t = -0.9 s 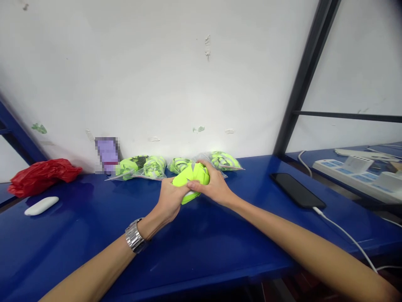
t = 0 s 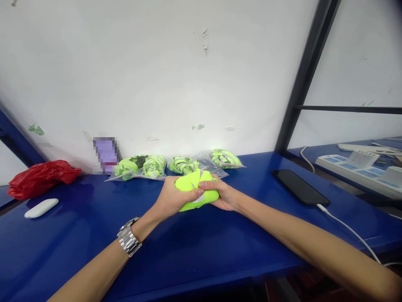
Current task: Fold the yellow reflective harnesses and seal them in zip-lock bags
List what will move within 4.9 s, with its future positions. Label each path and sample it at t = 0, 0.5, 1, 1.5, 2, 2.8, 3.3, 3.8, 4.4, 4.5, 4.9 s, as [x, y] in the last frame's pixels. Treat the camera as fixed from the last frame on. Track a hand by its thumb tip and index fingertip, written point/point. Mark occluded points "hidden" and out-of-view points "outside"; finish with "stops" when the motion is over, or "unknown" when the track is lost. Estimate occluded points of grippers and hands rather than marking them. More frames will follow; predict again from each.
folded yellow reflective harness: [196, 190] [194, 191] [194, 193] [196, 194] [197, 186] [199, 188] [199, 189] [198, 189] [205, 176] [211, 166] [223, 155]
left hand: [205, 192]/[197, 190] [198, 185]/[193, 178] [184, 173]/[194, 162] [181, 170]/[192, 159] [183, 167]/[183, 179] [180, 173]/[184, 186] [182, 172]/[184, 185] [180, 170]/[185, 180] [184, 166]/[190, 167] [189, 169]/[193, 169] [207, 177]/[207, 179]
right hand: [200, 187]/[192, 181] [197, 188]/[190, 180] [197, 194]/[190, 183] [199, 195]/[192, 184] [195, 188]/[193, 174] [197, 192]/[194, 180] [196, 191]/[193, 179] [197, 193]/[193, 180] [206, 179]/[205, 166] [212, 169]/[213, 158] [223, 154]/[226, 146]

